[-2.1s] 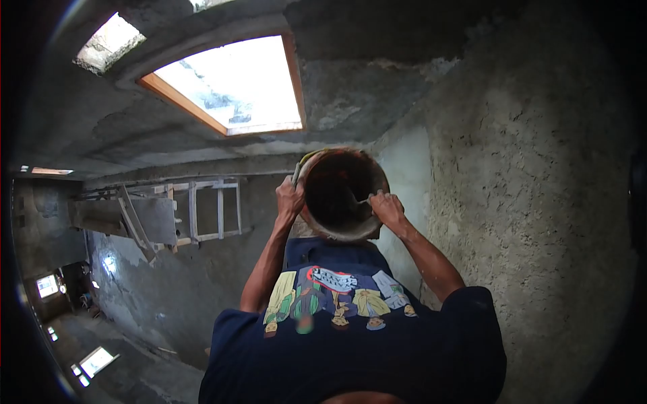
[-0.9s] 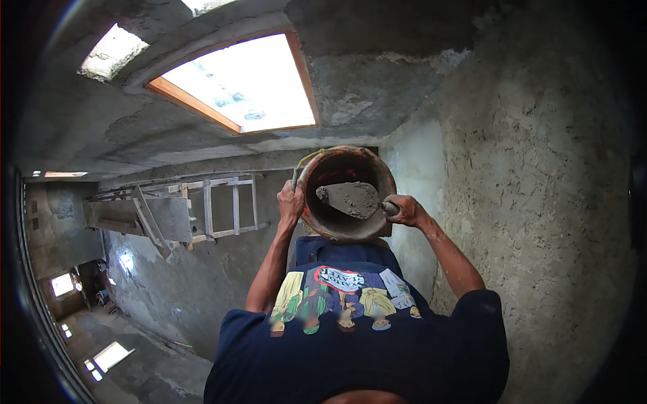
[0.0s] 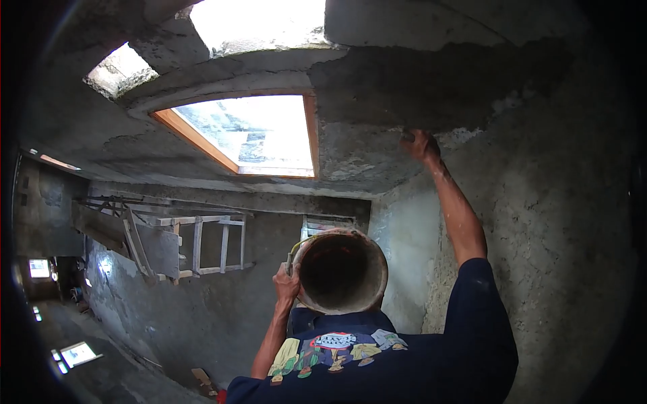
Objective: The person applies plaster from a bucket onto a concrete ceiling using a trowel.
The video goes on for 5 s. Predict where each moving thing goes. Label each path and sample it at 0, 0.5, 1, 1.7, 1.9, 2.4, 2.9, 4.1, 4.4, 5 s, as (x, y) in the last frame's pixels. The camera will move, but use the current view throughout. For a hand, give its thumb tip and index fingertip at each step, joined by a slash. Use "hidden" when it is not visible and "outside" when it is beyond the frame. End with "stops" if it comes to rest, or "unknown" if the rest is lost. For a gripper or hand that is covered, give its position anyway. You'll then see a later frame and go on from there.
round plaster-stained bucket: (339, 272) (339, 269) (340, 270) (353, 275) (356, 273) (353, 269) (341, 271) stops
metal plastering trowel: (392, 123) (385, 102) (394, 174) (345, 284) (348, 289) (355, 290) (366, 230) (389, 99) (402, 108) (386, 83)
left hand: (299, 264)/(293, 267) (298, 264)/(292, 268) (299, 262)/(293, 264) (315, 258)/(309, 259) (320, 256)/(313, 258) (312, 254)/(306, 256) (294, 261)/(292, 266) stops
right hand: (402, 139)/(408, 129) (395, 116)/(401, 109) (406, 199)/(413, 195) (363, 292)/(364, 285) (369, 304)/(370, 294) (379, 306)/(380, 294) (381, 243)/(387, 231) (405, 115)/(407, 123) (418, 129)/(423, 133) (402, 96)/(414, 103)

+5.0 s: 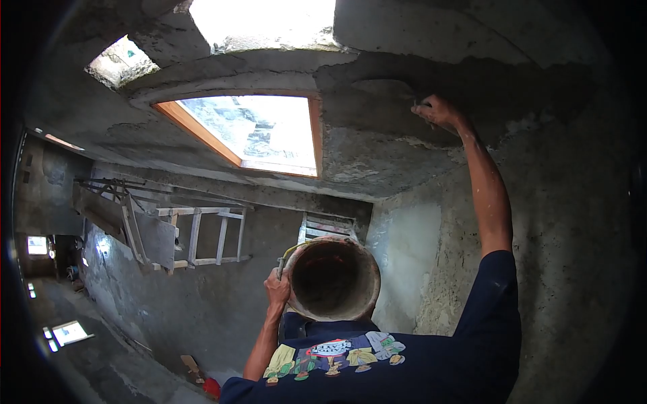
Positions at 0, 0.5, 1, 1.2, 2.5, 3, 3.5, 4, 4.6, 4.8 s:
metal plastering trowel: (397, 93) (427, 90) (395, 91) (404, 82) (415, 85) (422, 76) (409, 92) (435, 87) (460, 88) (448, 165)
right hand: (413, 109)/(426, 117) (444, 123)/(451, 125) (411, 115)/(419, 104) (422, 104)/(431, 97) (431, 113)/(438, 105) (441, 100)/(448, 93) (429, 114)/(436, 107) (453, 113)/(462, 106) (473, 117)/(481, 108) (451, 193)/(462, 187)

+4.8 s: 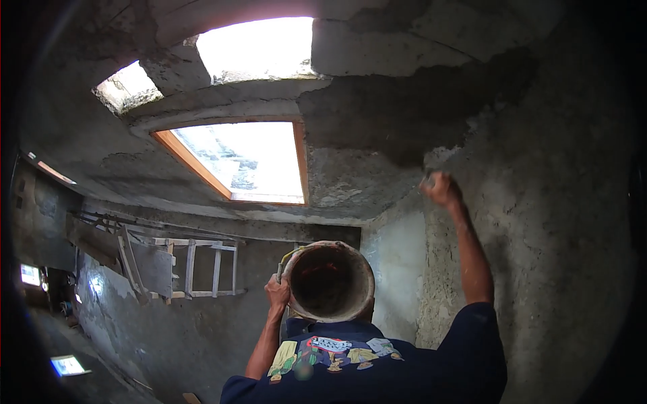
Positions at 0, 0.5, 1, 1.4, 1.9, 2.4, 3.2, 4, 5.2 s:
round plaster-stained bucket: (329, 282) (328, 283) (343, 290) (351, 296) (352, 299) (347, 297) (347, 298) (327, 287) (326, 288)
metal plastering trowel: (414, 162) (355, 284) (366, 297) (371, 305) (374, 293) (362, 304) (343, 313) (339, 309) (349, 132)
left hand: (284, 274)/(282, 278) (288, 273)/(283, 277) (310, 273)/(304, 272) (324, 279)/(314, 282) (325, 282)/(316, 285) (316, 283)/(308, 285) (314, 289)/(309, 286) (283, 285)/(282, 288) (283, 288)/(283, 295)
right hand: (421, 184)/(431, 178) (368, 311)/(374, 303) (373, 320)/(380, 309) (373, 322)/(383, 313) (380, 315)/(390, 299) (376, 303)/(376, 302) (356, 325)/(355, 311) (358, 324)/(362, 312) (360, 154)/(366, 144)

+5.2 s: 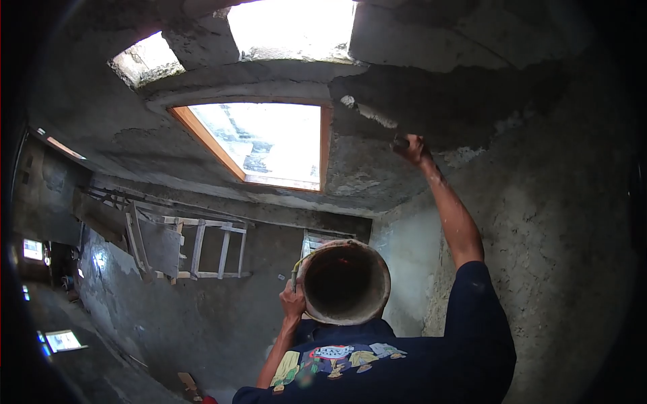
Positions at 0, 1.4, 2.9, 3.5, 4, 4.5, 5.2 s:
round plaster-stained bucket: (344, 282) (346, 278) (359, 283) (377, 294) (373, 295) (373, 290) (353, 280)
metal plastering trowel: (382, 122) (386, 97) (373, 284) (390, 299) (372, 304) (358, 305) (363, 299)
left hand: (299, 279)/(298, 285) (300, 276)/(299, 283) (321, 268)/(317, 272) (350, 274)/(344, 275) (343, 278)/(337, 279) (342, 274)/(337, 277) (310, 271)/(306, 275)
right hand: (391, 146)/(398, 137) (399, 115)/(407, 106) (388, 313)/(398, 292) (396, 306)/(396, 300) (375, 314)/(378, 308) (369, 322)/(372, 307) (377, 317)/(382, 307)

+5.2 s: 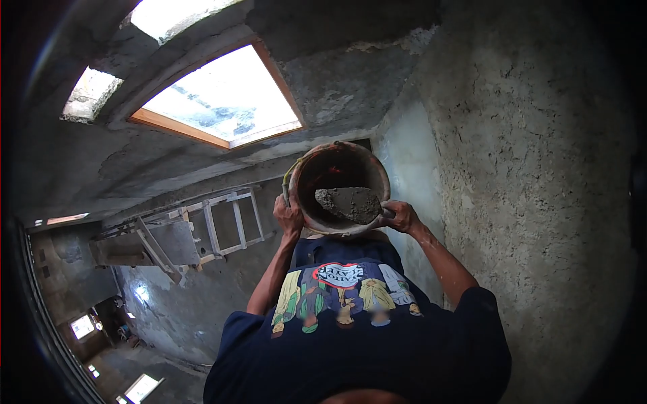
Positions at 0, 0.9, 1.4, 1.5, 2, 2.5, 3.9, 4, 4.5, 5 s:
round plaster-stained bucket: (339, 188) (333, 193) (334, 193) (333, 193) (333, 193) (332, 189) (303, 152) stops
metal plastering trowel: (357, 205) (361, 210) (364, 211) (364, 211) (363, 203) (357, 167) (346, 1) outside (385, 4) outside
left hand: (291, 193)/(291, 199) (285, 201)/(286, 209) (284, 201)/(285, 210) (285, 201)/(286, 210) (284, 202)/(285, 209) (285, 202)/(286, 210) (305, 165)/(295, 170) (309, 166)/(299, 172) (312, 170)/(302, 176) (312, 168)/(300, 181)
right hand: (377, 220)/(381, 208) (387, 224)/(390, 212) (387, 226)/(387, 214) (388, 226)/(390, 214) (383, 218)/(387, 207) (384, 182)/(389, 172) (367, 14)/(373, 18) (370, 11)/(376, 17) (407, 19)/(410, 22) (358, 5)/(364, 2)

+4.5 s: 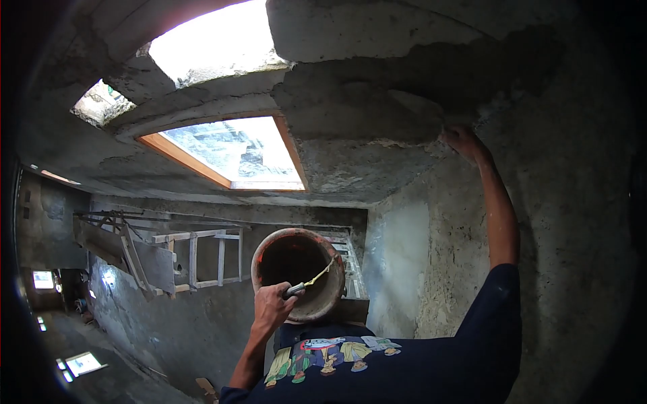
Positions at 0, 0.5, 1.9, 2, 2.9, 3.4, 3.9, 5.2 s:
metal plastering trowel: (425, 110) (380, 99) (379, 88) (378, 83) (385, 97) (380, 72) (373, 88) (410, 78)
right hand: (442, 137)/(444, 138) (397, 113)/(404, 107) (395, 102)/(407, 102) (394, 94)/(408, 95) (404, 108)/(420, 115) (402, 83)/(421, 89) (388, 96)/(401, 98) (430, 96)/(443, 102)

